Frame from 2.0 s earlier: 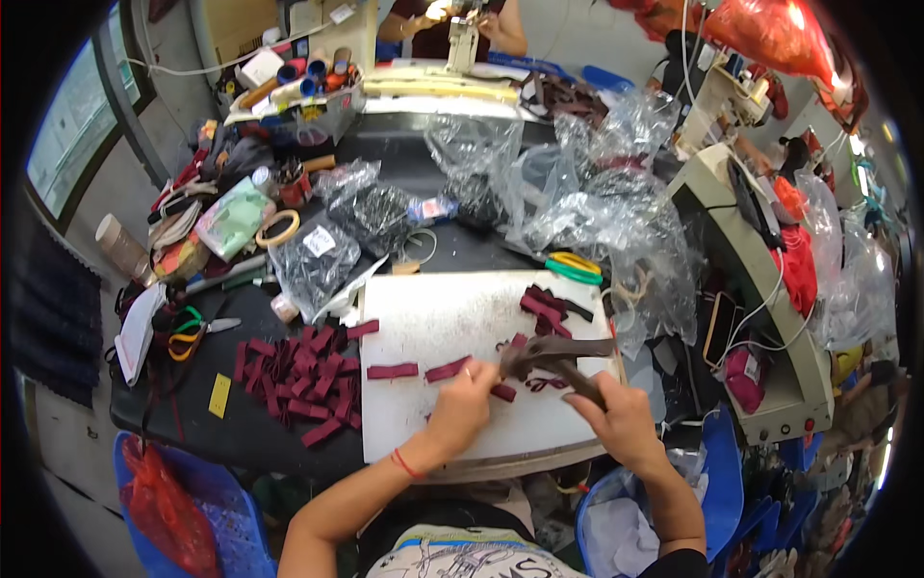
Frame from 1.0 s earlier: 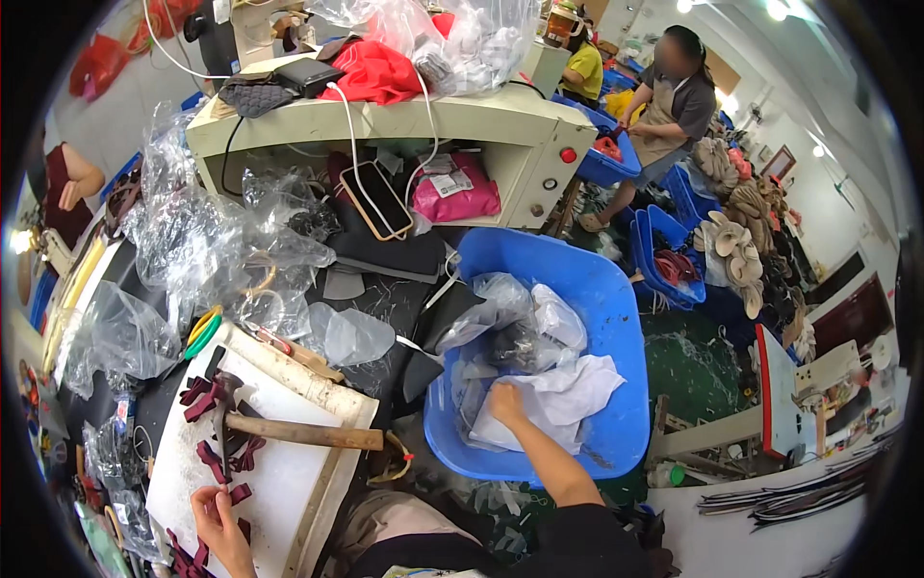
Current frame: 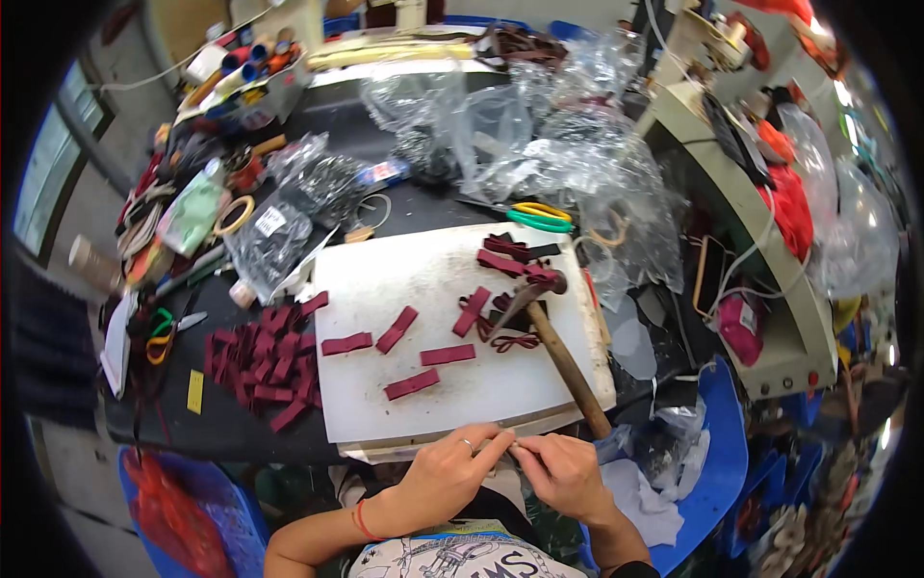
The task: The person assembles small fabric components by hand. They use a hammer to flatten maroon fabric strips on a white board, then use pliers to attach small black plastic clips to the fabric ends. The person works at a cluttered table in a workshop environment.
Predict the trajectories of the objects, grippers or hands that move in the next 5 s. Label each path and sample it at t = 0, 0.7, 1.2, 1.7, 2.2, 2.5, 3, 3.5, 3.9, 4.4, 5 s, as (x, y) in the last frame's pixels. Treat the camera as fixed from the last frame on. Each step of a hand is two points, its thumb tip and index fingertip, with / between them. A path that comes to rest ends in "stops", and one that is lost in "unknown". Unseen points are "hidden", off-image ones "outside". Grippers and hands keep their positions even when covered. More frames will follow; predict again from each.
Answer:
claw hammer with wooden handle: (546, 329) (558, 311) (712, 305) (612, 320) (599, 329) stops
thin metal hole punch: (513, 442) (419, 335) (470, 342) (425, 302) (326, 316) (336, 317) (353, 317) (370, 317) (349, 372) (328, 379) (357, 360)
maroon fabric strip: (448, 354) (448, 354) (448, 354) (448, 354) (373, 366) hidden hidden hidden hidden hidden hidden
maroon fabric strip: (411, 383) (411, 383) (411, 383) (411, 383) (367, 390) hidden hidden hidden hidden hidden hidden
maroon fabric strip: hidden hidden hidden hidden hidden hidden hidden (358, 345) (342, 367) (346, 368) (381, 396)
maroon fabric strip: hidden hidden hidden hidden hidden hidden hidden hidden (421, 321) (421, 321) (389, 326)
maroon fabric strip: (514, 342) (514, 342) (514, 342) (514, 342) (514, 342) (514, 342) (514, 342) (514, 342) (518, 356) (446, 386) (442, 375)
left hand: (484, 460)/(508, 433) (436, 344)/(437, 335) (465, 362)/(464, 350) (421, 321)/(420, 302) (321, 332)/(326, 316) (243, 331)/(240, 317) (470, 304)/(460, 274) (376, 346)/(369, 316) (357, 383)/(343, 371) (338, 383)/(331, 377) (355, 373)/(354, 359)
right hand: (518, 454)/(523, 446) (567, 353)/(580, 339) (652, 348)/(650, 349) (615, 343)/(631, 337) (351, 396)/(359, 343) (269, 394)/(267, 333) (465, 314)/(455, 284) (393, 334)/(388, 309) (534, 359)/(520, 332) (440, 372)/(443, 351) (426, 331)/(404, 317)

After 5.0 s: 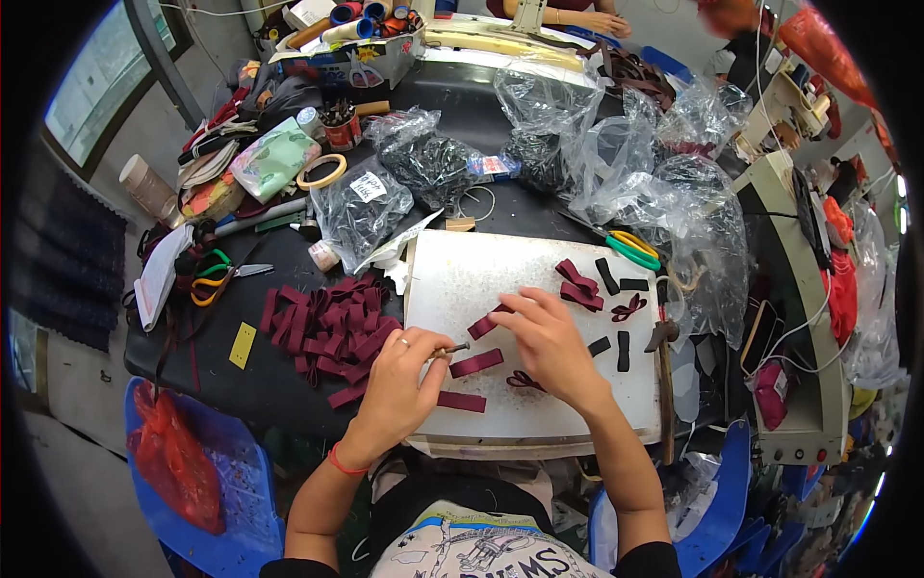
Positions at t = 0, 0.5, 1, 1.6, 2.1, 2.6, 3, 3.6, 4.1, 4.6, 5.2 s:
claw hammer with wooden handle: (666, 367) (666, 367) (666, 367) (666, 367) (666, 367) (666, 367) (666, 367) (669, 357) (613, 373) (553, 364) (535, 398)
thin metal hole punch: (450, 350) hidden hidden hidden hidden hidden hidden (432, 369) (439, 371) (471, 373) (447, 367)
maroon fabric strip: hidden hidden (526, 330) (548, 344) stops
left hand: (444, 363)/(447, 348) (447, 396)/(449, 380) (441, 373)/(440, 363) (380, 352)/(373, 347) (379, 357)/(372, 349) (387, 362)/(380, 362) (384, 362)/(383, 351) (442, 377)/(439, 362) (454, 381)/(452, 372) (472, 388)/(474, 367) (459, 383)/(457, 372)
right hand: (520, 335)/(504, 317) (496, 339)/(495, 323) (450, 332)/(454, 325) (535, 368)/(560, 358) (532, 372)/(553, 363) (538, 378)/(558, 370) (546, 381)/(566, 370) (668, 380)/(673, 379) (613, 412)/(625, 403) (569, 401)/(601, 389) (547, 429)/(582, 421)

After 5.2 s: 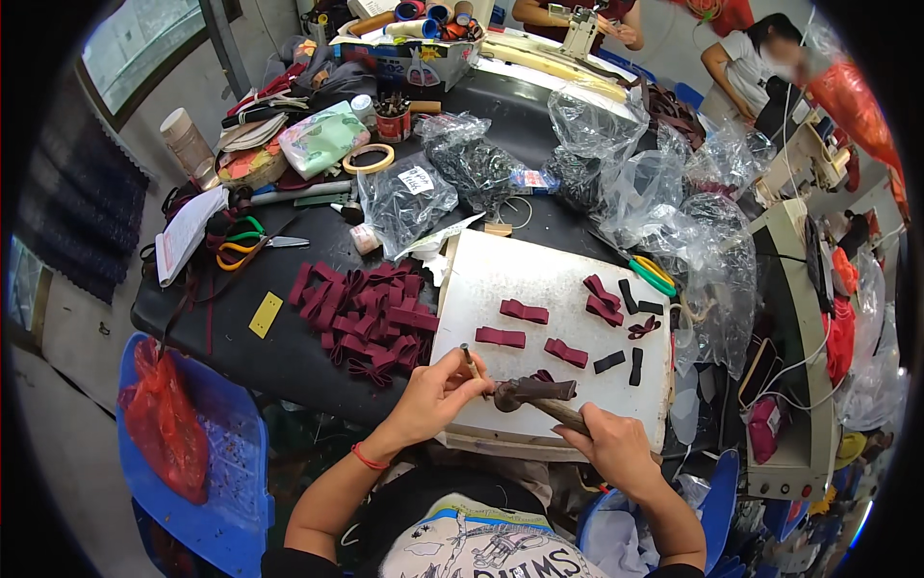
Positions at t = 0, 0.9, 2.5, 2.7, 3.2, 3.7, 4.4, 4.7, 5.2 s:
claw hammer with wooden handle: (549, 403) (570, 371) (559, 351) (559, 351) (586, 310) (570, 337) (600, 278) (569, 331) (758, 289)
thin metal hole punch: (471, 364) (495, 369) (481, 297) (488, 307) (513, 323) (500, 274) (531, 293) (503, 269) (531, 308)
left hand: (480, 380)/(480, 370) (492, 390)/(489, 378) (495, 317)/(497, 311) (497, 323)/(498, 316) (507, 334)/(506, 319) (515, 291)/(512, 279) (526, 306)/(523, 297) (515, 292)/(514, 282) (526, 321)/(524, 309)
right hand: (558, 433)/(591, 428) (572, 413)/(603, 402) (570, 384)/(600, 380) (567, 385)/(599, 383) (590, 351)/(622, 349) (583, 367)/(612, 366) (604, 322)/(631, 325) (583, 363)/(613, 364) (663, 315)/(674, 320)

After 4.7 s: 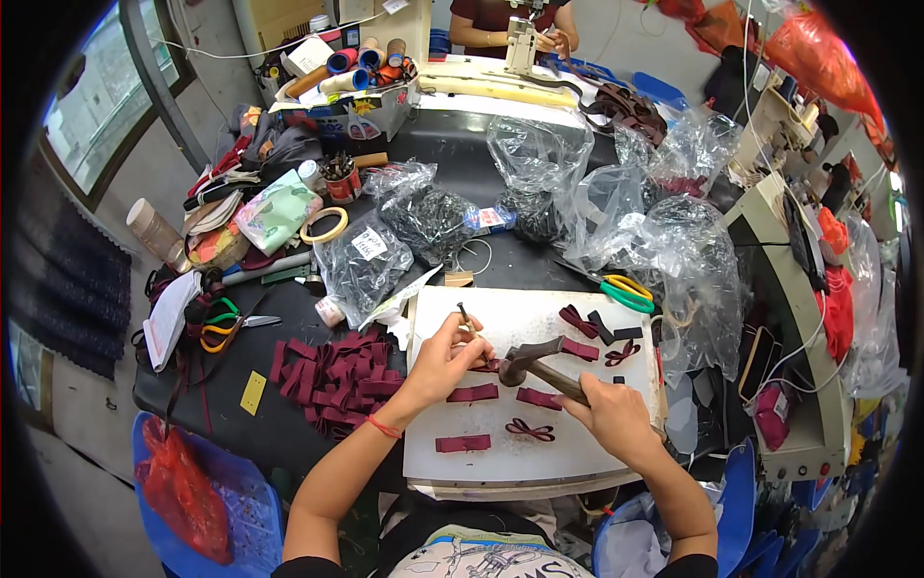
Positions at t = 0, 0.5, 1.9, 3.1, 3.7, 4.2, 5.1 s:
claw hammer with wooden handle: (543, 370) (732, 307) (619, 368) (606, 422) (580, 463) (745, 435) (642, 423)
thin metal hole punch: (466, 321) (499, 357) (552, 381) (525, 372) (505, 403) (537, 425) (531, 427)
left hand: (481, 342)/(480, 331) (495, 370)/(491, 359) (544, 393)/(545, 380) (538, 394)/(535, 385) (516, 418)/(517, 407) (527, 436)/(531, 423) (521, 441)/(528, 430)
right hand: (560, 402)/(591, 397) (624, 359)/(638, 359) (618, 413)/(647, 413) (611, 454)/(640, 454) (586, 483)/(618, 482) (645, 467)/(658, 460) (636, 460)/(648, 459)

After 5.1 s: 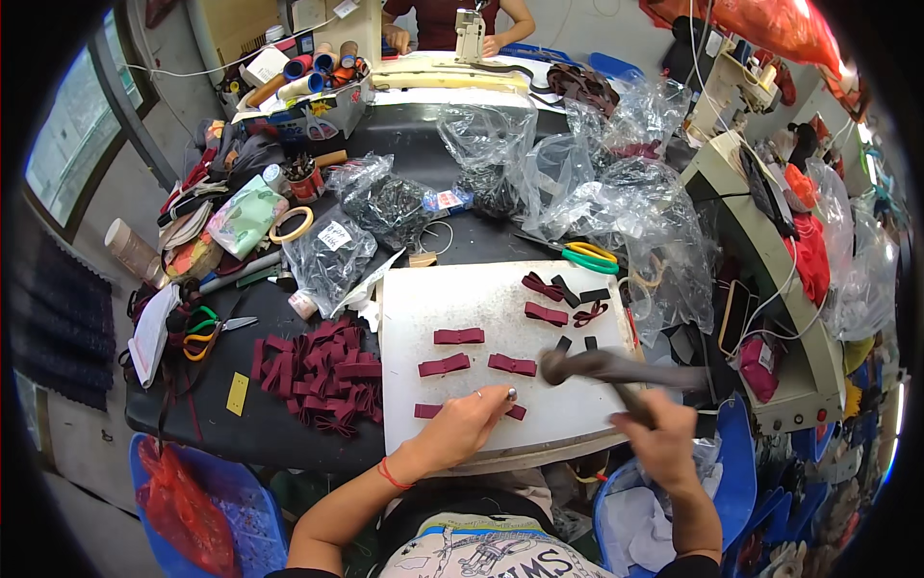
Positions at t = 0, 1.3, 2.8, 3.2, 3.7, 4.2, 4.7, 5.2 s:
claw hammer with wooden handle: (621, 379) (653, 368) (653, 368) (653, 368) (653, 368) (653, 368) (664, 357) (668, 321)
thin metal hole punch: (511, 394) hidden (440, 409) (427, 435) (363, 384) (410, 367) (431, 354) (475, 361)
maroon fabric strip: (546, 314) (546, 314) (447, 394) (448, 415) (440, 418) stops
maroon fabric strip: (541, 286) (541, 286) (504, 399) (491, 418) (500, 419) stops
maroon fabric strip: (589, 314) (589, 314) (589, 314) (589, 314) (489, 336) (454, 382) stops
left hand: (502, 410)/(508, 398) (316, 351)/(312, 341) (432, 405)/(445, 391) (427, 427)/(433, 414) (357, 401)/(359, 381) (426, 374)/(418, 356) (446, 364)/(444, 353) (467, 378)/(470, 362)
right hand: (620, 417)/(633, 414) (331, 382)/(332, 334) (512, 409)/(515, 392) (512, 406)/(510, 401) (522, 348)/(511, 333) (573, 361)/(571, 342) (659, 371)/(665, 372) (632, 366)/(628, 362)

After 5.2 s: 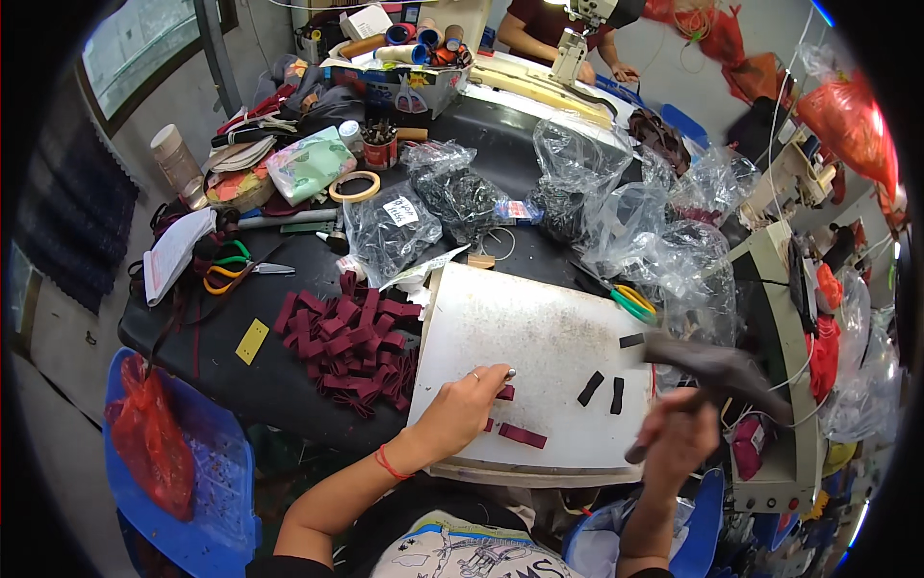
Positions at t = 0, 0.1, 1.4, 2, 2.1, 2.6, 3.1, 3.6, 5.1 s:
claw hammer with wooden handle: (707, 381) (698, 389) (562, 398) (528, 436) (552, 414) (528, 436) (615, 392) (585, 445) (571, 460)
thin metal hole punch: (510, 374) (511, 380) (474, 344) (450, 390) (470, 399) (450, 381) (476, 409) (460, 384) (514, 411)
left hand: (497, 389)/(505, 374) (492, 391)/(500, 375) (486, 370)/(482, 358) (458, 406)/(461, 395) (469, 414)/(471, 400) (463, 401)/(460, 390) (471, 423)/(475, 409) (478, 404)/(478, 391) (518, 426)/(516, 418)
right hand: (664, 414)/(660, 410) (611, 414)/(630, 408) (560, 427)/(592, 425) (531, 455)/(565, 451) (555, 440)/(584, 436) (533, 453)/(562, 447) (600, 424)/(609, 431) (578, 465)/(607, 466) (568, 477)/(596, 479)

